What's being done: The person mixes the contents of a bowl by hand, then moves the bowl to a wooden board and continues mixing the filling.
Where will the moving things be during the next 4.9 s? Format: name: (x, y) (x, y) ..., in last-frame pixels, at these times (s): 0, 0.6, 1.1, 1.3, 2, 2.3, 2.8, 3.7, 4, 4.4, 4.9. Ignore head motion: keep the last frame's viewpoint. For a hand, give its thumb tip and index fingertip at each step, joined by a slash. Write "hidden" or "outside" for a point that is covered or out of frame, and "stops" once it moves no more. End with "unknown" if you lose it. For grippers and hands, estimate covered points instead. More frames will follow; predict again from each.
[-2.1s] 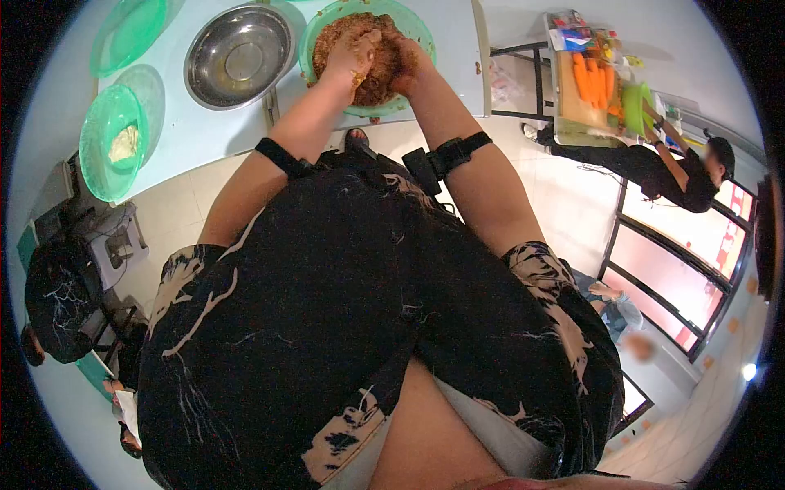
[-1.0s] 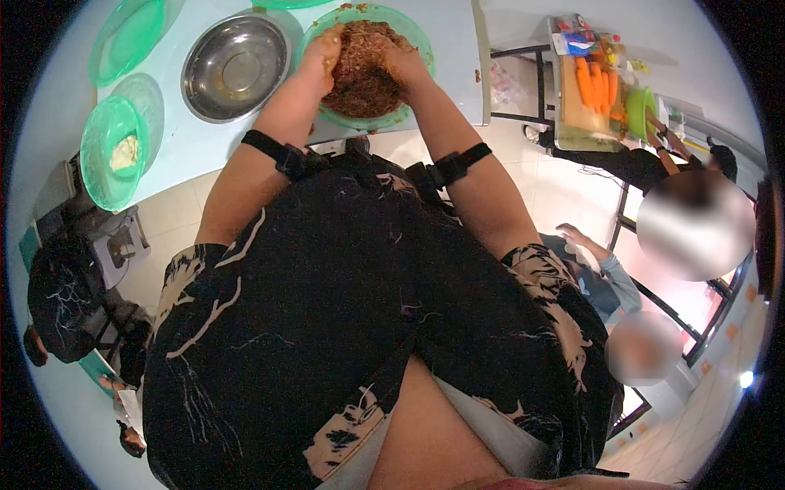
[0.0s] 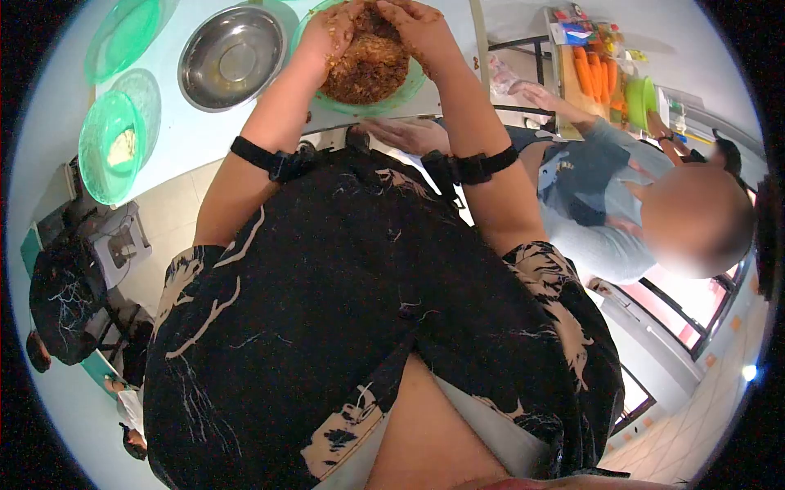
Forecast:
brown minced meat filling: (367, 58) (357, 65) (347, 69) (346, 70) (349, 56) (348, 58) (365, 53) (351, 59) (358, 60) (368, 71) (364, 78)
left hand: (355, 7)/(359, 1) (360, 29)/(371, 1) outside/(358, 14) outside/(357, 10) (291, 15)/(342, 22) (292, 27)/(335, 24) (303, 19)/(328, 22) (314, 40)/(308, 31) (317, 40)/(314, 30) (368, 51)/(369, 37) (364, 66)/(359, 38)
right hand: (380, 8)/(381, 7) (365, 24)/(373, 16) (366, 40)/(381, 27) (365, 37)/(376, 27) (351, 60)/(363, 46) (338, 69)/(349, 55) (342, 69)/(358, 51) (335, 51)/(350, 37) (346, 55)/(365, 37) (374, 52)/(394, 36) (357, 47)/(368, 32)

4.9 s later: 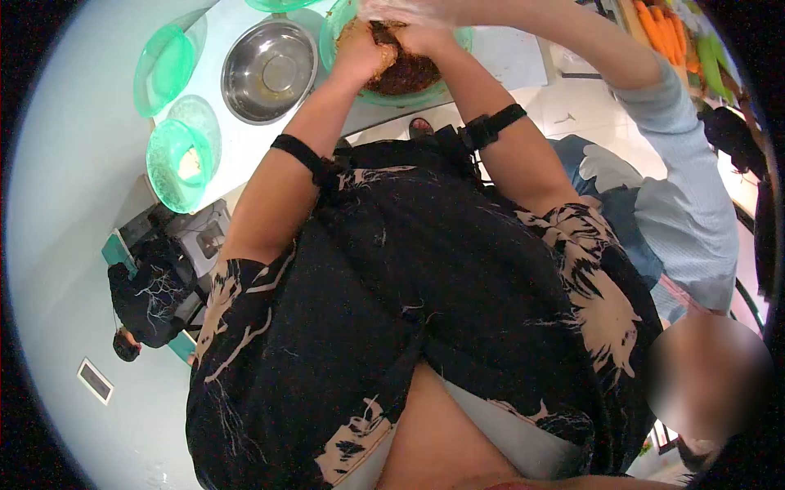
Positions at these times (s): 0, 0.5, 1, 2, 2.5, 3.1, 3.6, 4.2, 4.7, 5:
brown minced meat filling: (399, 55) (395, 56) (392, 55) (396, 55) (399, 60) (399, 59) (397, 49) (379, 43) stops
left hand: (392, 43)/(380, 16) (386, 43)/(380, 21) (385, 61)/(379, 30) (383, 78)/(377, 69) (386, 57)/(381, 43) (375, 63)/(367, 54) (385, 67)/(377, 55) (359, 58)/(356, 50) (370, 70)/(371, 63) (367, 63)/(365, 49)
right hand: (380, 25)/(390, 7) (388, 20)/(393, 16) (407, 62)/(401, 49) (409, 55)/(408, 44) (395, 45)/(395, 35) (417, 49)/(420, 39) (414, 56)/(414, 47) (404, 46)/(405, 38) (406, 47)/(406, 42) (402, 53)/(407, 43)

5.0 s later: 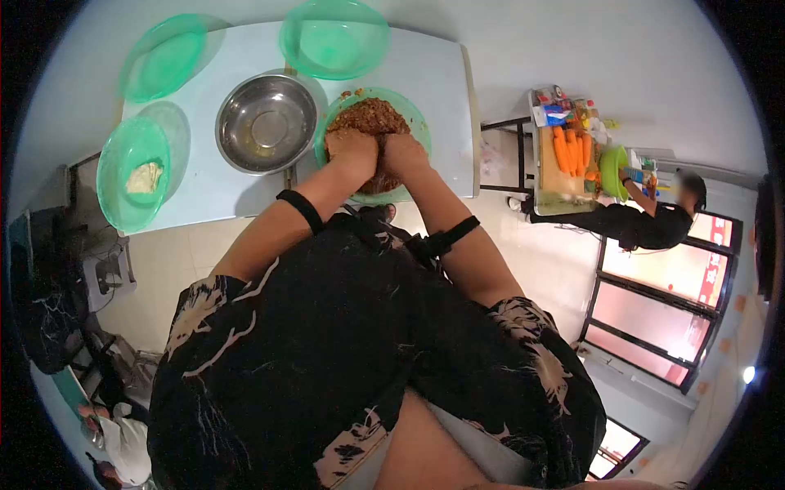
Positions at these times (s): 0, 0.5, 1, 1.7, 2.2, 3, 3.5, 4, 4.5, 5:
left hand: (363, 156)/(363, 143) (366, 150)/(366, 141) (361, 144)/(360, 136) (363, 155)/(361, 146) (370, 152)/(368, 139) (368, 147)/(362, 130) (373, 155)/(374, 135) (370, 148)/(367, 116) (376, 156)/(374, 124) (379, 130)/(375, 105)
right hand: (385, 156)/(390, 148) (383, 149)/(383, 138) (397, 148)/(400, 144) (391, 156)/(397, 146) (384, 147)/(380, 127) (387, 148)/(390, 131) (381, 158)/(385, 144) (392, 151)/(399, 132) (392, 156)/(391, 135) (391, 133)/(397, 122)

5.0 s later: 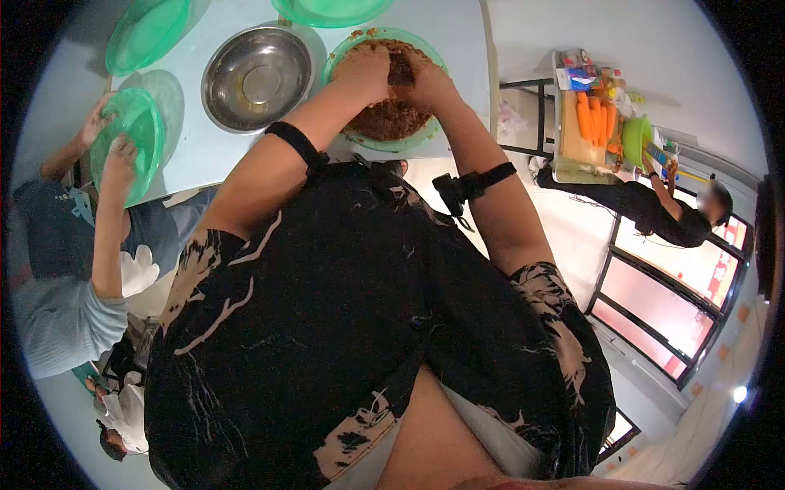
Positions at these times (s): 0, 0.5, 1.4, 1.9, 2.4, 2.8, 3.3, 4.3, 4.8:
left hand: (382, 86)/(378, 59) (381, 99)/(382, 68) (384, 83)/(381, 58) (371, 88)/(373, 57) (384, 91)/(384, 68) (377, 82)/(375, 57) (368, 100)/(364, 69) (360, 104)/(366, 85) (372, 92)/(373, 72)
right hand: (397, 89)/(403, 77) (406, 104)/(407, 81) (397, 90)/(400, 71) (412, 94)/(415, 78) (388, 95)/(395, 71) (397, 86)/(403, 72) (392, 114)/(394, 89) (400, 112)/(405, 96) (403, 92)/(411, 82)

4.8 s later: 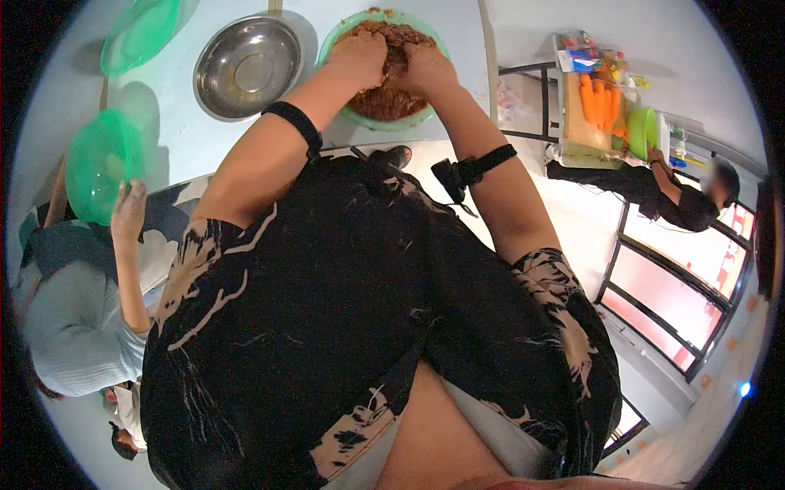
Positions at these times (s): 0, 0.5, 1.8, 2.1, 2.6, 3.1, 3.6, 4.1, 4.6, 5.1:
left hand: (371, 74)/(371, 56) (370, 91)/(369, 73) (368, 84)/(372, 62) (372, 71)/(369, 46) (363, 69)/(363, 53) (368, 75)/(361, 58) (370, 72)/(357, 56) (378, 79)/(368, 57) (375, 82)/(364, 66) (369, 71)/(359, 53)
right hand: (402, 73)/(409, 63) (395, 92)/(396, 77) (394, 79)/(398, 71) (398, 72)/(395, 62) (393, 71)/(387, 66) (412, 80)/(403, 74) (408, 75)/(399, 69) (405, 78)/(396, 69) (416, 76)/(408, 72) (402, 65)/(395, 58)

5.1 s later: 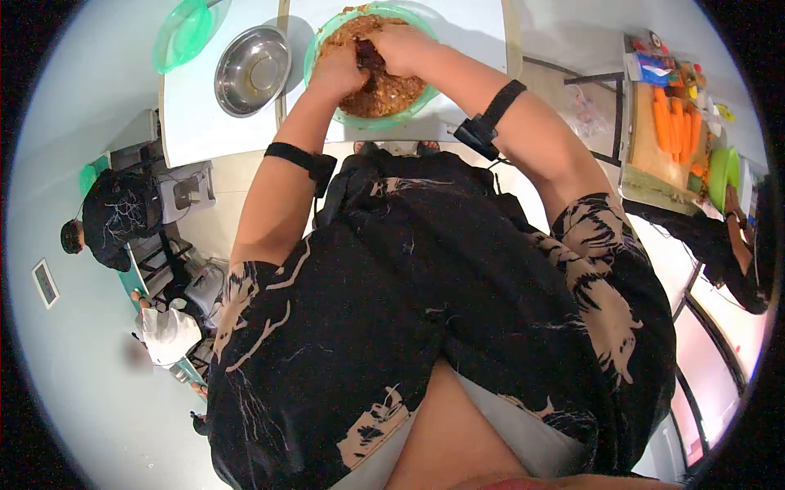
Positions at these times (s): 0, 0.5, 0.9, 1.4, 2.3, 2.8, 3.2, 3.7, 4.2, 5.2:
green plastic bowl of filling: (372, 65) (372, 65) (372, 65) (372, 65) (372, 65) (375, 72) (386, 70) (421, 68) (556, 97) (586, 114)
brown minced meat filling: (372, 67) (375, 70) (369, 68) (370, 73) (366, 74) (355, 74) (367, 72) (421, 70) (581, 109) (599, 109)
left hand: (362, 68)/(354, 51) (371, 76)/(364, 52) (364, 58)/(350, 31) (363, 73)/(363, 44) (353, 75)/(358, 56) (304, 82)/(294, 70) (315, 73)/(309, 56) (353, 64)/(349, 36) (531, 75)/(530, 46) (574, 85)/(578, 72)
right hand: (389, 61)/(384, 53) (395, 73)/(385, 66) (381, 63)/(375, 52) (383, 76)/(376, 66) (377, 73)/(380, 51) (427, 65)/(449, 52) (436, 67)/(452, 67) (491, 77)/(499, 77) (617, 126)/(616, 133) (619, 137)/(619, 144)

